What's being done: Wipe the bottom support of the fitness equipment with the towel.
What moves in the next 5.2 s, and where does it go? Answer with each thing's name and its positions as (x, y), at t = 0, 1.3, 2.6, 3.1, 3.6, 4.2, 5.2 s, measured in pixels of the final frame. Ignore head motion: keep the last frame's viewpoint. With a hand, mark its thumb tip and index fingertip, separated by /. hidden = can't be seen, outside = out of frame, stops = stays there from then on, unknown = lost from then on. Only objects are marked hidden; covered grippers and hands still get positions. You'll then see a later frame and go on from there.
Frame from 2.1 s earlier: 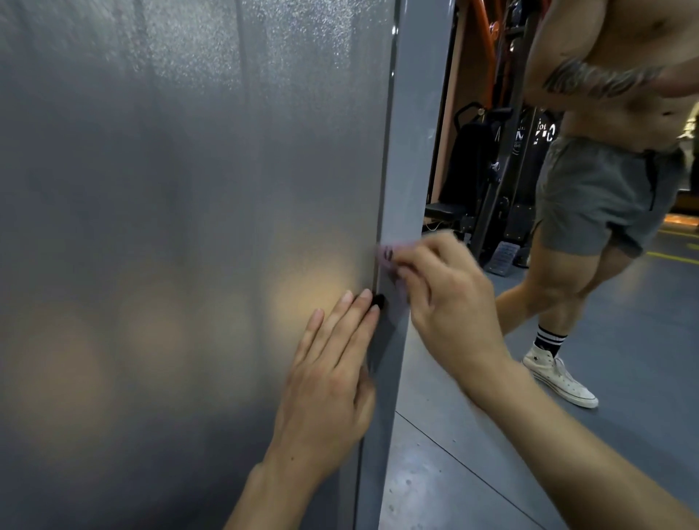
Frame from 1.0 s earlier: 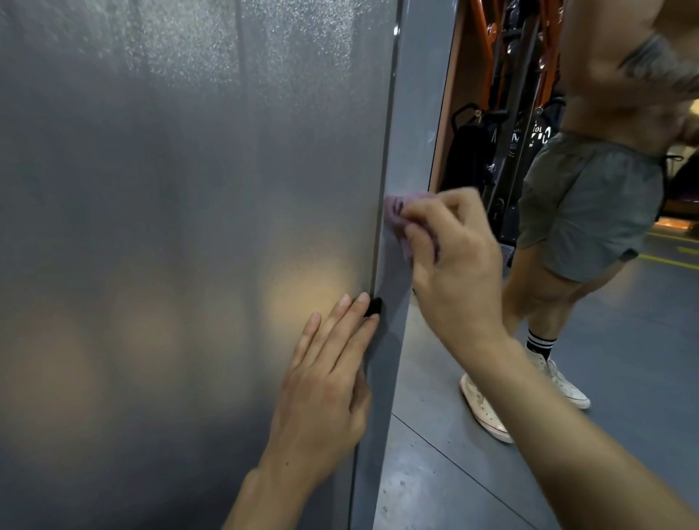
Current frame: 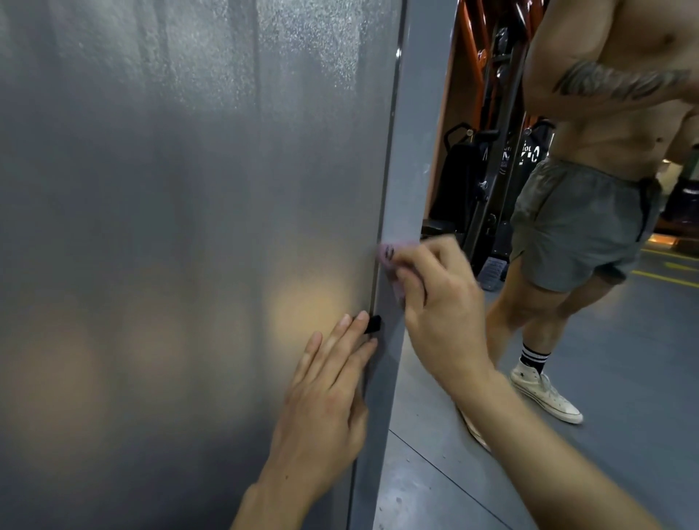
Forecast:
purple towel: (393, 257) (397, 222) (397, 230) (397, 216) (402, 174) (400, 165) (390, 237)
left hand: (353, 398)/(375, 336) (302, 313)/(332, 244) (289, 179)/(325, 112) (289, 179)/(324, 112) (289, 181)/(322, 113) (292, 182)/(324, 114) (292, 185)/(321, 120)
right hand: (403, 271)/(394, 257) (405, 230)/(399, 219) (398, 243)/(395, 229) (396, 228)/(393, 218) (411, 186)/(407, 175) (406, 177)/(405, 164) (401, 244)/(395, 236)

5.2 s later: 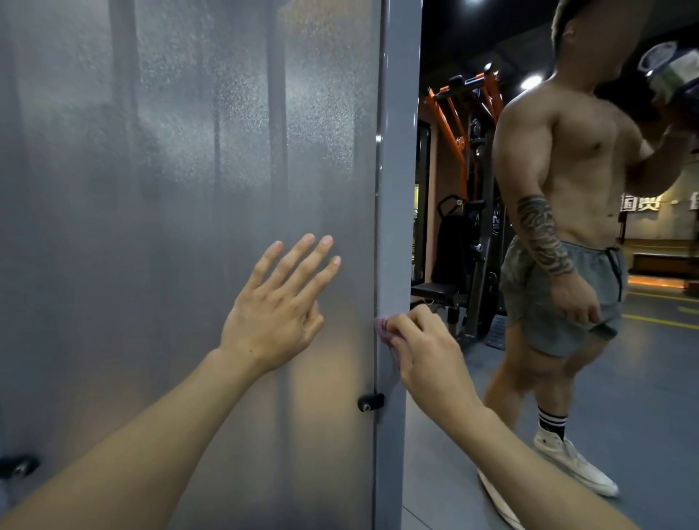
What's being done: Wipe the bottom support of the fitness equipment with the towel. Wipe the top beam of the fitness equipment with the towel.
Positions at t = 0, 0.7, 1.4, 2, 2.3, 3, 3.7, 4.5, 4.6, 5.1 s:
purple towel: (384, 330) (385, 291) (382, 291) (384, 279) (397, 196) (395, 132) (403, 103) (402, 9) outside outside
left hand: (310, 299)/(329, 254) (312, 305)/(338, 256) (282, 310)/(307, 250) (341, 232)/(345, 182) (322, 170)/(319, 126) (306, 116)/(336, 71) (307, 98)/(338, 53) outside outside outside
right hand: (393, 336)/(389, 330) (392, 299)/(391, 291) (386, 296)/(382, 290) (392, 287)/(388, 274) (397, 209)/(396, 196) (399, 142)/(391, 127) (409, 109)/(397, 100) (413, 17)/(402, 4) outside outside

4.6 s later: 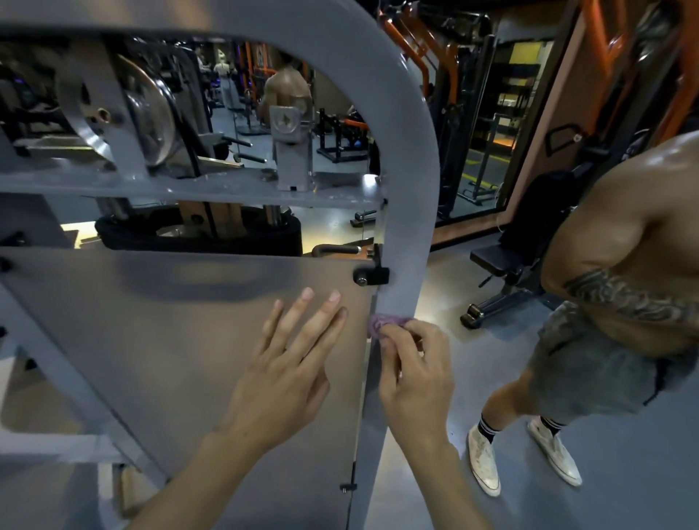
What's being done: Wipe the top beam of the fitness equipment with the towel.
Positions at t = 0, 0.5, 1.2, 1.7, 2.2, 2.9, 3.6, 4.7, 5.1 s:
purple towel: (387, 326) (393, 293) (402, 281) (395, 215) (398, 150) (389, 180) (350, 60) (240, 1) (246, 9)
left hand: (315, 362)/(339, 306) (319, 347)/(334, 287) (324, 331)/(335, 268) (327, 326)/(337, 261) (324, 319)/(339, 259) (296, 302)/(322, 243) (213, 202)/(217, 121) (109, 116)/(81, 28) (68, 123)/(36, 40)
right hand: (394, 337)/(387, 327) (402, 309)/(396, 296) (415, 295)/(404, 284) (409, 233)/(404, 219) (413, 169)/(408, 155) (407, 203)/(394, 180) (368, 91)/(356, 68) (295, 49)/outside (301, 57)/(238, 2)

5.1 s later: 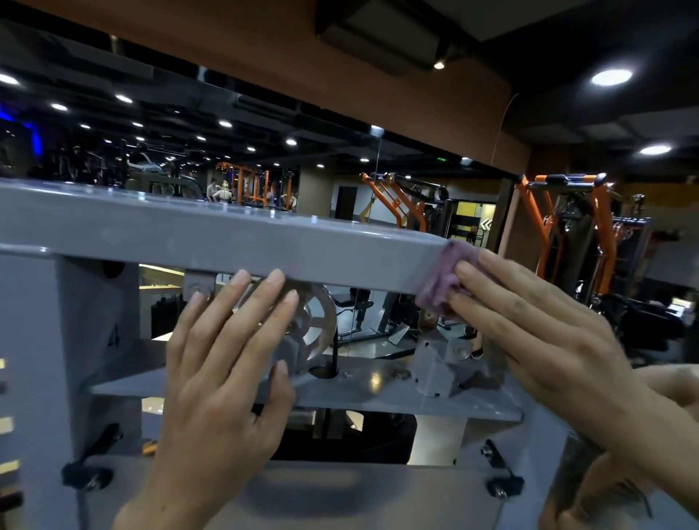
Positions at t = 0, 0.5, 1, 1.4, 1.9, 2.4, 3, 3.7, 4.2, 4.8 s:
purple towel: (447, 276) (472, 296) (426, 276) (343, 246) (364, 253) (492, 290) (498, 307) (398, 249) (387, 261) (354, 241)
left hand: (281, 352)/(283, 289) (286, 355)/(291, 292) (254, 357)/(262, 295) (221, 367)/(226, 302) (221, 371)/(230, 306) (220, 374)/(230, 307) (224, 381)/(234, 310) (222, 381)/(231, 307) (232, 380)/(237, 307) (217, 383)/(235, 316)
right hand: (486, 312)/(454, 279) (506, 335)/(478, 297) (456, 323)/(429, 276) (372, 308)/(348, 251) (387, 319)/(365, 259) (479, 351)/(501, 287) (446, 347)/(512, 302) (354, 319)/(402, 259) (358, 339)/(394, 266) (324, 315)/(368, 249)

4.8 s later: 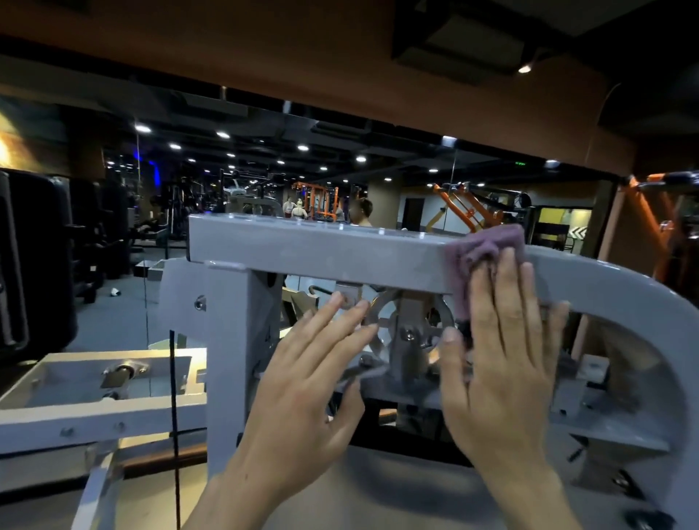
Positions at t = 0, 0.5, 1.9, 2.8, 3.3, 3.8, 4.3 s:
purple towel: (483, 258) (489, 255) (448, 258) (409, 258) (410, 254) (399, 248) (424, 252)
left hand: (361, 378)/(373, 322) (346, 381)/(368, 324) (295, 375)/(312, 316) (290, 388)/(309, 329) (293, 400)/(307, 337) (286, 399)/(305, 338) (280, 401)/(302, 341)
right hand: (453, 325)/(498, 265) (453, 313)/(504, 259) (402, 315)/(457, 267) (383, 323)/(419, 268) (381, 320)/(423, 263) (371, 311)/(414, 256) (389, 310)/(439, 258)

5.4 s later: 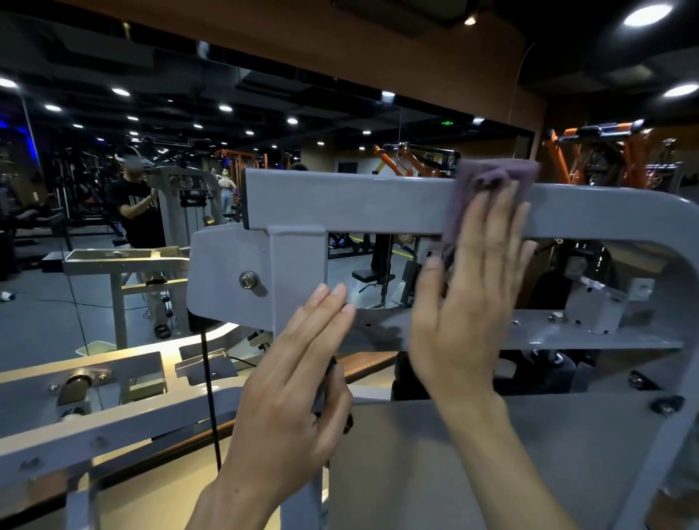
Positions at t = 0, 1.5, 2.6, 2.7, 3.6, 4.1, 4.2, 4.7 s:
purple towel: (489, 190) (356, 186) (279, 236) (281, 309) (258, 231) (289, 260) (295, 266) (295, 308)
left hand: (336, 365)/(347, 299) (272, 353)/(263, 282) (245, 368)/(233, 298) (243, 369)/(231, 300) (229, 363)/(229, 291) (230, 357)/(225, 292) (229, 353)/(232, 296) (273, 352)/(267, 320)
right hand: (440, 252)/(497, 197) (336, 262)/(364, 194) (273, 319)/(285, 250) (279, 381)/(283, 310) (253, 311)/(262, 237) (295, 323)/(296, 261) (304, 322)/(301, 270) (326, 338)/(312, 298)

